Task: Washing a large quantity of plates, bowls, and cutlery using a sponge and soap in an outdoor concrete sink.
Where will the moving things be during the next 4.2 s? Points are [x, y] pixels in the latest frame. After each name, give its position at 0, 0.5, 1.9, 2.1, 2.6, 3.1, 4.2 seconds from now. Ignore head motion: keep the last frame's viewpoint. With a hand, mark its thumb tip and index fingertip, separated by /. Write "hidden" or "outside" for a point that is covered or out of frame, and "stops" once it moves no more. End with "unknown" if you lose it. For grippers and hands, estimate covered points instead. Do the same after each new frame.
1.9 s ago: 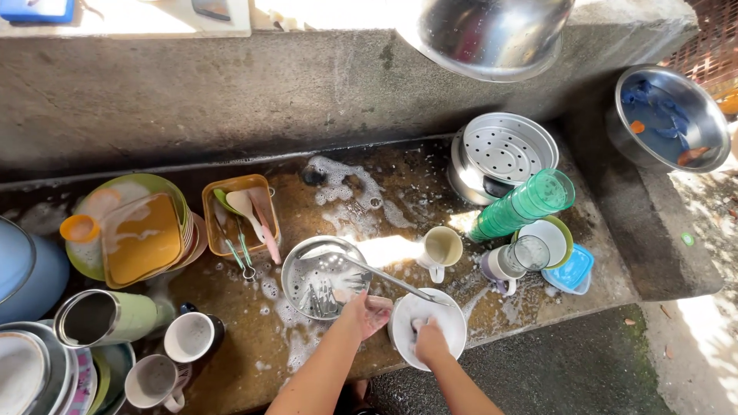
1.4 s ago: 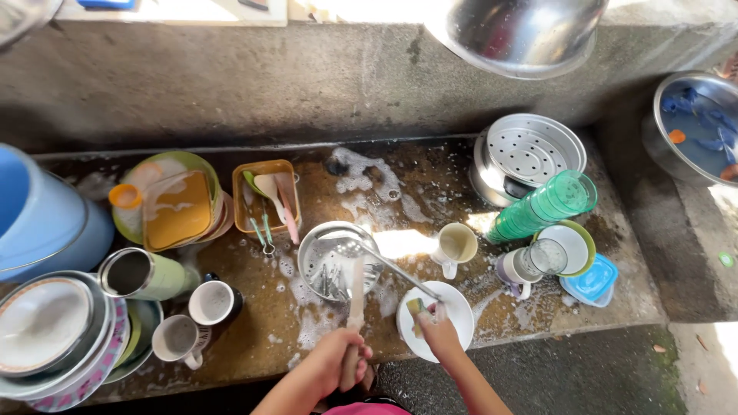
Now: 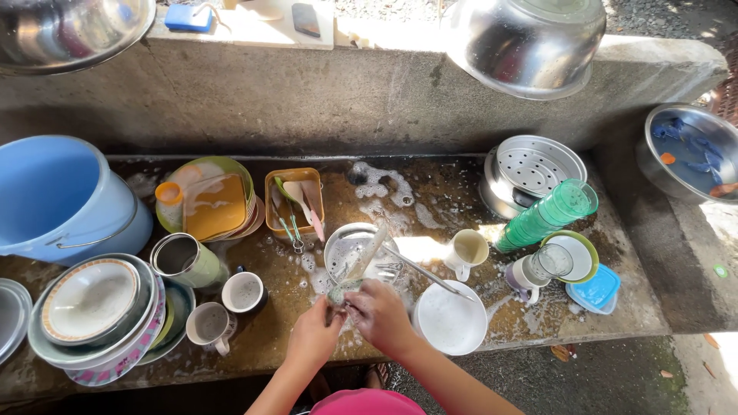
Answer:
yellow-green sponge: [340, 295] [364, 262] [416, 282] [454, 299] [439, 318] [440, 332] [380, 250]
long white plastic utensil: [359, 267] [352, 272] [296, 214] stops
left hand: [342, 315]/[331, 307] [337, 312]/[324, 299] [315, 240]/[319, 239] [344, 266]/[345, 264] [366, 280]/[361, 279] [360, 280]/[357, 282] [358, 297]/[358, 293]
right hand: [347, 299]/[346, 292] [362, 272]/[360, 267] [419, 273]/[426, 275] [449, 302]/[463, 303] [431, 325]/[439, 315] [438, 343]/[449, 343] [377, 267]/[379, 258]

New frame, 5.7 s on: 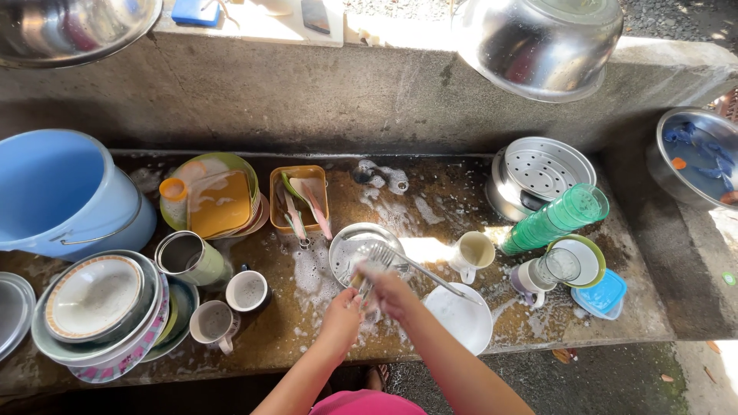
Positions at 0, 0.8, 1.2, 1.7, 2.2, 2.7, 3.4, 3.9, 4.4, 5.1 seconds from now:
yellow-green sponge: [364, 274] [352, 298] [396, 298] [448, 313] [441, 319] [429, 281] [391, 278] [386, 282] [375, 241] [396, 266]
bunch of metal forks: [374, 267] [333, 257] [313, 220] [312, 210] stops
metal fork and spoon bunch: hidden hidden hidden [363, 287] [360, 282] [354, 277] [358, 280] [321, 258] [362, 269] [372, 269]
left hand: [359, 299]/[361, 295] [347, 262]/[356, 268] [322, 232]/[328, 231] [358, 272]/[354, 270] [347, 277]/[348, 281] [346, 296]/[347, 293] [352, 295]/[353, 297] [313, 279]/[312, 280] [350, 284]/[350, 292] [363, 282]/[365, 297]
right hand: [363, 259]/[359, 270] [342, 275]/[342, 292] [391, 283]/[388, 288] [447, 313]/[460, 314] [434, 327]/[449, 314] [423, 289]/[437, 284] [391, 289]/[390, 262] [384, 286]/[393, 285] [373, 250]/[377, 245] [404, 236]/[393, 233]

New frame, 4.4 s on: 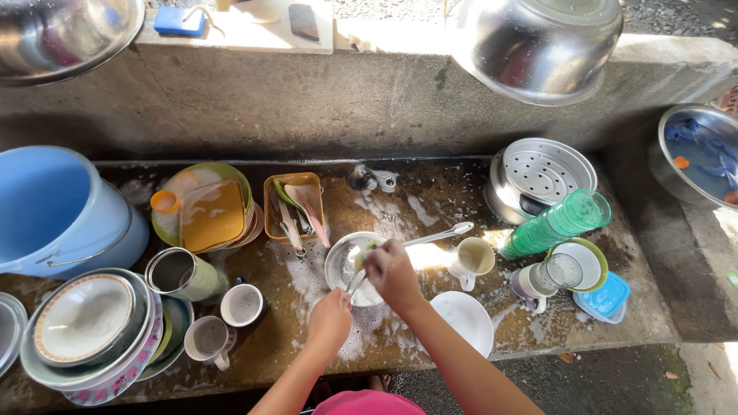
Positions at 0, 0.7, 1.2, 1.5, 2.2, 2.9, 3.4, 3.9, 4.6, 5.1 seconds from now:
yellow-green sponge: [368, 254] [390, 278] [391, 285] [370, 303] [357, 319] [464, 328] [456, 331] [446, 335] stops
long-handled metal skimmer ladle: [415, 241] [415, 241] [415, 241] [415, 241] [415, 241] [415, 241] [415, 241] [407, 241] [400, 293] [395, 322]
metal fork and spoon bunch: [355, 282] [365, 283] [374, 278] [363, 280] [333, 276] [305, 210] stops
bunch of metal spoons: hidden hidden hidden hidden hidden [375, 278] [365, 282] [330, 309] [358, 298] [382, 287]
left hand: [344, 296]/[344, 304] [357, 294]/[359, 309] [363, 300]/[367, 312] [356, 297]/[362, 312] [341, 267]/[343, 266] [356, 269]/[355, 273] [376, 284]/[384, 293] [334, 307]/[340, 309] [362, 302]/[370, 298] [382, 297]/[389, 299]
right hand: [366, 262]/[371, 256] [398, 246]/[388, 242] [387, 251]/[383, 261] [353, 266]/[350, 279] [340, 286]/[339, 298] [456, 329]/[470, 326] [394, 271]/[387, 266] [386, 272]/[390, 274] [398, 292]/[394, 301] [424, 310]/[420, 316]

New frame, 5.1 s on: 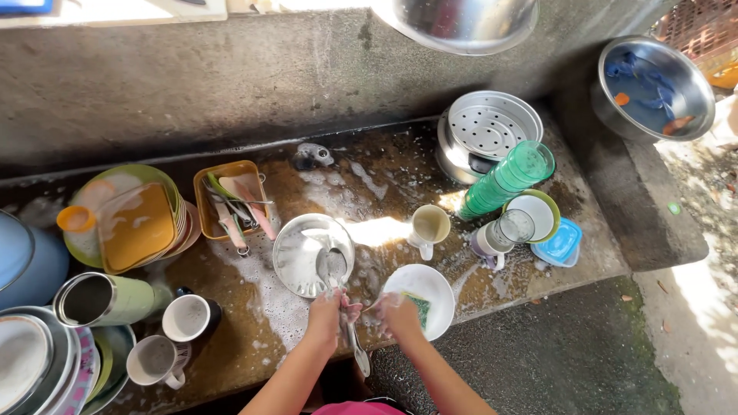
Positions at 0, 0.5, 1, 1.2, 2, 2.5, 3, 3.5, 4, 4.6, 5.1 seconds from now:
yellow-green sponge: [417, 310] [412, 288] [329, 279] [324, 264] [340, 251] [334, 252] [297, 299] [285, 323] [312, 293] [419, 300] [409, 291]
long-handled metal skimmer ladle: [347, 317] [347, 317] [347, 317] [347, 317] [347, 317] [347, 317] [347, 317] [347, 317] [347, 317] [347, 317] [302, 291]
bunch of metal spoons: [336, 280] [340, 279] [334, 279] [324, 290] [316, 283] [306, 279] [299, 281] [269, 292] [237, 235] [240, 205] [240, 205]
left hand: [337, 290]/[345, 291] [342, 294]/[348, 297] [336, 298]/[343, 306] [329, 295]/[337, 305] [322, 298]/[328, 296] [311, 294]/[313, 281] [311, 296]/[317, 315] [275, 262]/[288, 267] [262, 236]/[268, 236] [362, 332]/[352, 347] [301, 315]/[302, 318]
right hand: [384, 296]/[382, 302] [400, 292]/[418, 275] [337, 282]/[337, 274] [332, 281]/[332, 273] [330, 246]/[330, 243] [326, 243]/[322, 247] [298, 265]/[295, 278] [270, 295]/[278, 313] [305, 275]/[303, 280] [413, 309]/[431, 297] [402, 293]/[409, 287]

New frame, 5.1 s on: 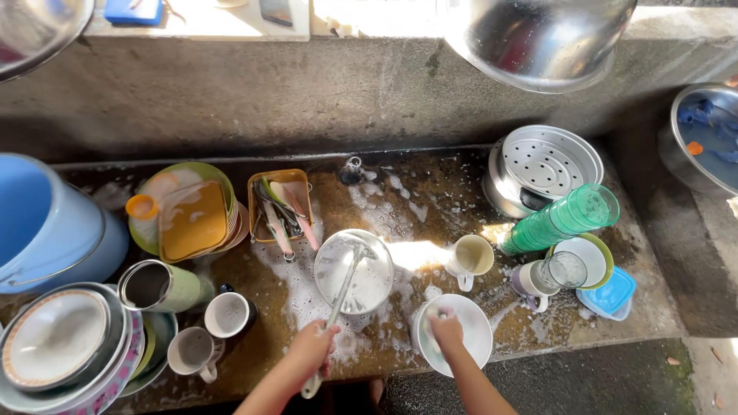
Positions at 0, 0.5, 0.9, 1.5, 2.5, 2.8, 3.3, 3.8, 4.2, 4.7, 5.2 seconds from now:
yellow-green sponge: [439, 316] [378, 262] [408, 240] [396, 262] [378, 272] [378, 268] [401, 241] [354, 278] [373, 283] [447, 330] [443, 334]
long-handled metal skimmer ladle: [338, 305] [346, 319] [352, 320] [346, 328] [344, 325] [346, 325] [353, 325] [336, 314] [288, 254] [270, 238] [270, 238]
left hand: [334, 329]/[334, 332] [333, 340]/[336, 346] [326, 361]/[329, 370] [318, 358]/[323, 368] [324, 365]/[329, 352] [328, 361]/[327, 341] [332, 371]/[333, 348] [326, 356]/[325, 335] [291, 266]/[297, 269] [247, 303]/[271, 290] [322, 314]/[326, 309]
right hand: [431, 316]/[438, 311] [357, 263]/[357, 266] [398, 234]/[404, 233] [385, 260]/[384, 246] [368, 276]/[362, 272] [371, 267]/[375, 270] [391, 235]/[397, 240] [345, 277]/[346, 278] [376, 268]/[372, 263] [451, 311]/[462, 319] [346, 292]/[354, 292]

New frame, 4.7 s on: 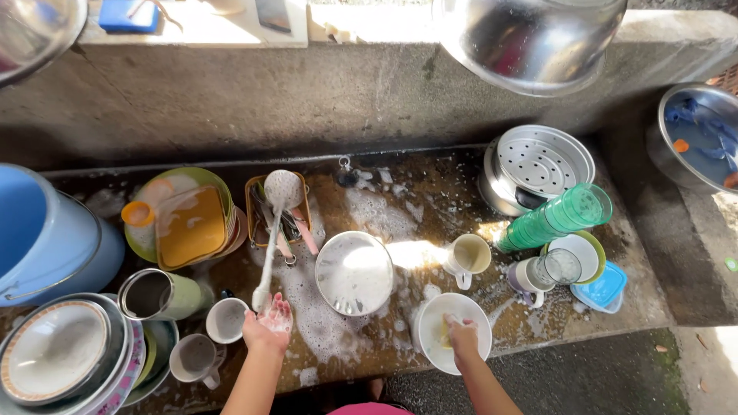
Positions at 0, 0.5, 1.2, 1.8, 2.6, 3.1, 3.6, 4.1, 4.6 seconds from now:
yellow-green sponge: [447, 331] [444, 335] [444, 335] [444, 335] [391, 297] [419, 280] [407, 289] [401, 276] [380, 330]
pair of metal forks: [352, 305] [340, 312] [356, 291] [365, 303] [376, 324] [397, 322] [394, 335] [380, 325] [374, 308]
left hand: [246, 310]/[270, 296] [323, 320]/[326, 313] [295, 344]/[300, 336] [371, 309]/[378, 313] [366, 331]/[363, 317] [379, 337]/[381, 325] [382, 329]/[388, 339] [368, 338]/[375, 330] [365, 327]/[367, 318]
right hand: [451, 312]/[462, 319] [346, 296]/[354, 296] [361, 289]/[355, 295] [409, 328]/[408, 327] [387, 315]/[386, 303] [434, 267]/[417, 266] [403, 270]/[398, 271] [387, 268]/[387, 271] [360, 297]/[352, 302]

